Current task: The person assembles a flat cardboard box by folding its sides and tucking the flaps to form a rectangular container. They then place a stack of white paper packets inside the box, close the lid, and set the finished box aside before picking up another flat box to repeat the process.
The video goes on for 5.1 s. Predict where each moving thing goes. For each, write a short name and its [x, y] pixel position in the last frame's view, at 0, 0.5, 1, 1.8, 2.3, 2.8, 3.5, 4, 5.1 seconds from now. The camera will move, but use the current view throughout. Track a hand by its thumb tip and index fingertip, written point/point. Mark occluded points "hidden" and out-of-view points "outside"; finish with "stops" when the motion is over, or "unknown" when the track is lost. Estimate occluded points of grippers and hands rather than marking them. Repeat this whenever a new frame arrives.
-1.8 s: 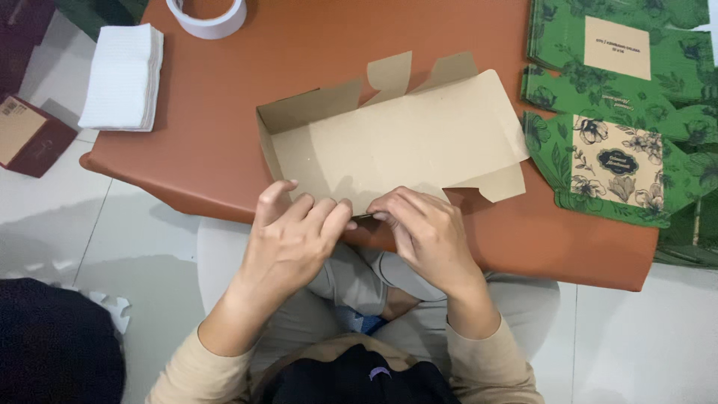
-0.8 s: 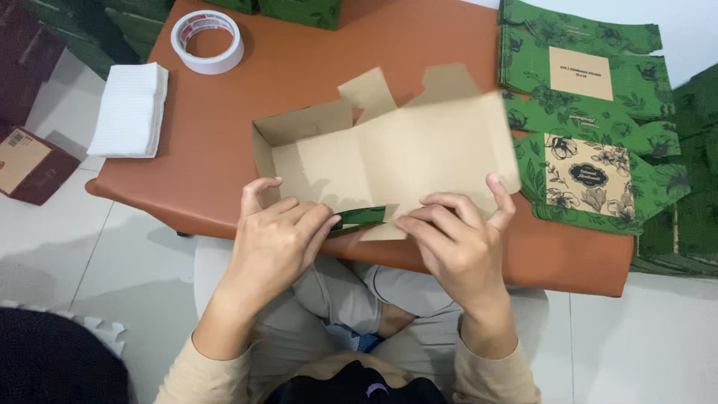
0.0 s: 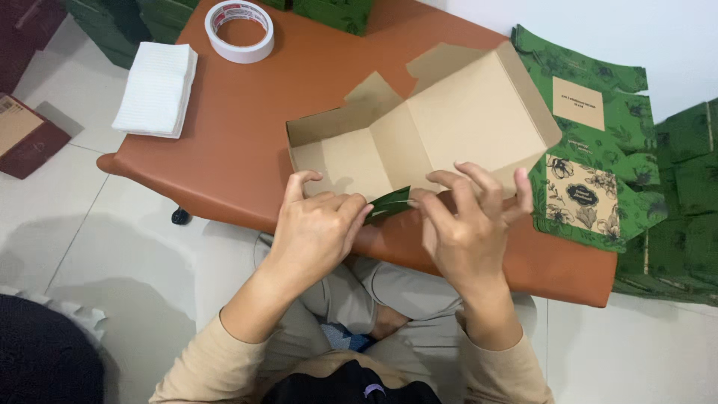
green floral cardboard box: [404, 151] [404, 151] [402, 148] [408, 147] [409, 146] [406, 150] [441, 156] [433, 155] [431, 147]
left hand: [366, 201]/[352, 213] [368, 206]/[367, 206] [373, 208]/[373, 207] [374, 212]/[377, 212] [380, 214]/[378, 219] [437, 236]/[422, 237] [382, 205]/[438, 197] [394, 202]/[402, 202] [428, 190]/[402, 194]
right hand: [427, 186]/[418, 208] [418, 185]/[406, 203] [404, 198]/[400, 211] [413, 211]/[393, 206] [403, 210]/[393, 215] [495, 202]/[493, 191] [458, 236]/[460, 205] [424, 231]/[422, 228] [435, 224]/[432, 220]

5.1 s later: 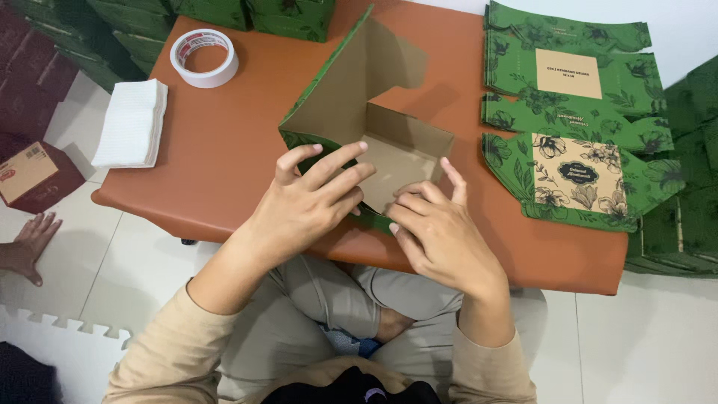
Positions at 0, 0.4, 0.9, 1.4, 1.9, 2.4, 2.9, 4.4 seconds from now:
green floral cardboard box: [376, 146] [380, 146] [380, 147] [376, 142] [379, 142] [387, 147] [394, 150] [396, 151]
left hand: [375, 190]/[348, 197] [389, 207]/[362, 202] [362, 199]/[362, 185] [376, 219]/[378, 195] [332, 181]/[334, 176] [356, 237]/[350, 188] [308, 196]/[328, 181] [192, 121]/[176, 116]
right hand: [394, 224]/[392, 220] [386, 213]/[386, 211] [382, 219]/[380, 217] [369, 221]/[371, 215] [400, 229]/[392, 223] [383, 222]/[374, 224] [383, 227]/[384, 212] [385, 219]/[385, 210]

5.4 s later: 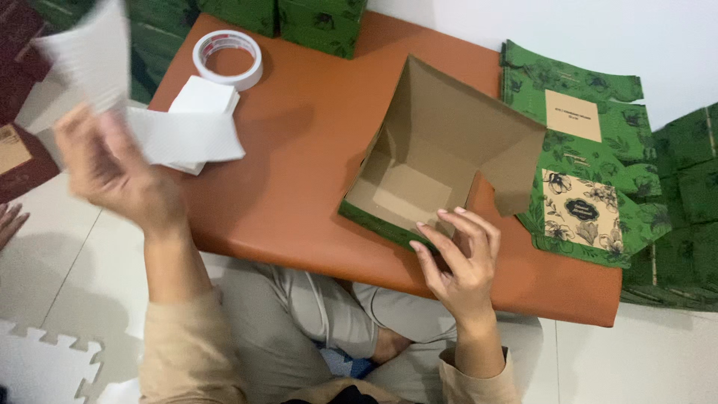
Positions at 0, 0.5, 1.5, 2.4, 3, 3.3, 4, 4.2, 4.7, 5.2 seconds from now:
green floral cardboard box: [426, 168] [433, 170] [433, 170] [436, 170] [434, 168] [431, 165] [431, 178] [428, 181] [423, 183] [421, 185]
white paper napkin: [99, 67] [194, 207] [391, 202] [418, 158] [396, 190] [401, 175] [408, 165] [408, 165] [408, 165] hidden
left hand: [101, 117]/[125, 127] [160, 221]/[167, 201] [381, 208]/[400, 176] [370, 193]/[349, 194] [374, 193]/[356, 191] [373, 192]/[342, 195] [378, 180]/[365, 135] [380, 182]/[368, 131] [373, 164]/[376, 148] [357, 194]/[366, 127]
right hand: [415, 239]/[420, 225] [439, 270]/[454, 223] [422, 235]/[409, 225] [441, 174]/[437, 172] [423, 217]/[419, 219] [405, 215]/[416, 200] [500, 196]/[538, 167] [491, 209]/[547, 166] [474, 209]/[509, 156] [465, 240]/[472, 169]

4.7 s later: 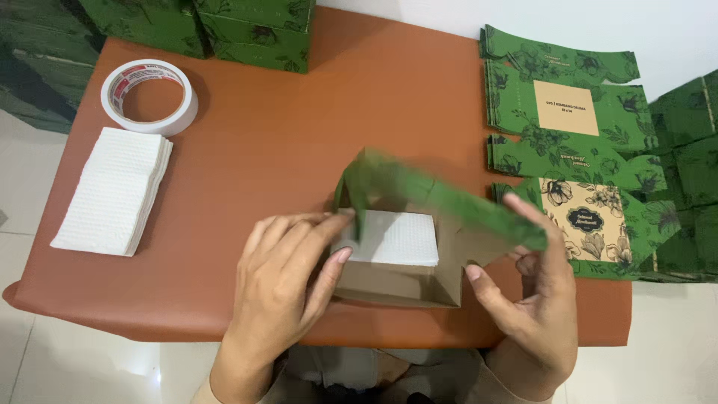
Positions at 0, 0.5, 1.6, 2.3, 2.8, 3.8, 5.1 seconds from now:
green floral cardboard box: [409, 230] [408, 238] [399, 233] [396, 230] [394, 231] [372, 307] hidden
left hand: [344, 246]/[347, 221] [331, 270]/[330, 197] [354, 290]/[378, 251] [345, 284]/[380, 248] [344, 283]/[381, 249] [255, 257]/[310, 259] [141, 260]/[228, 206]
right hand: [474, 267]/[511, 203] [471, 339]/[468, 227] [441, 301]/[429, 261] [440, 295]/[428, 270] [437, 296]/[424, 271] [443, 363]/[444, 370] unknown

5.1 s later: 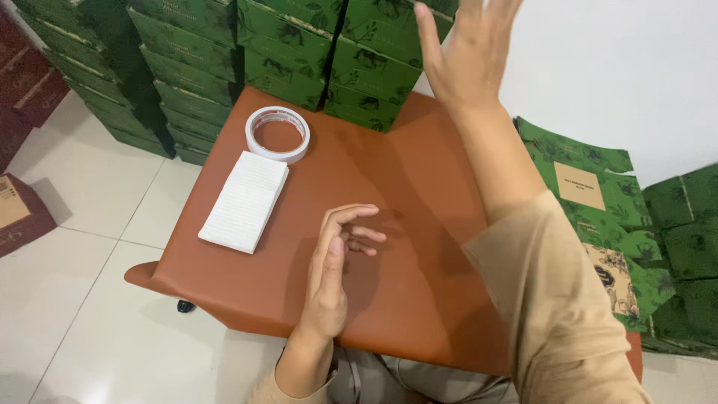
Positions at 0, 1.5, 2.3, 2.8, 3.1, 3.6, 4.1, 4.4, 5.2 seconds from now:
flat green floral box blank: [590, 227] [590, 227] [600, 222] [641, 207] [698, 213] [595, 236] [588, 237] [613, 240] [468, 250]
left hand: [333, 241]/[373, 215] [408, 275]/[395, 235] [407, 275]/[395, 234] [407, 273]/[395, 232] [407, 273]/[396, 231] [408, 274]/[396, 233] [409, 274]/[397, 235] [409, 275]/[396, 232] [389, 295]/[423, 289]

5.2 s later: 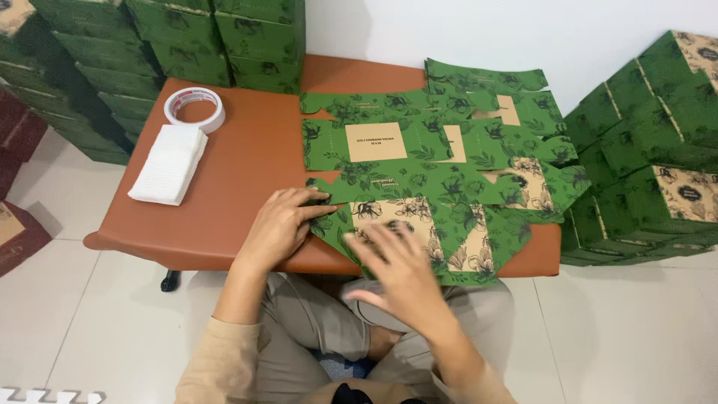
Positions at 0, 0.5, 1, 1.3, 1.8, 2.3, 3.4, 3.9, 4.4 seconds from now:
flat green floral box blank: [384, 180] [362, 199] [352, 211] [355, 210] [358, 216] [359, 223] [378, 169] [355, 169] [353, 170]
flat green floral box blank: [469, 185] [473, 191] [542, 157] [511, 156] [509, 147] [502, 140] stops
left hand: [303, 222]/[332, 212] [261, 247]/[304, 217] [246, 260]/[291, 223] [250, 258]/[296, 227] [278, 256]/[298, 241] [278, 267]/[299, 249] [309, 194]/[266, 143] [301, 198]/[305, 181] [311, 233]/[306, 198]
right hand: [346, 293]/[346, 237] [539, 277]/[514, 251] [589, 236]/[606, 217] [560, 237]/[549, 196] [532, 227]/[528, 192] [484, 238]/[511, 187] [444, 107]/[449, 88] [359, 237]/[343, 165] [400, 243]/[373, 227]

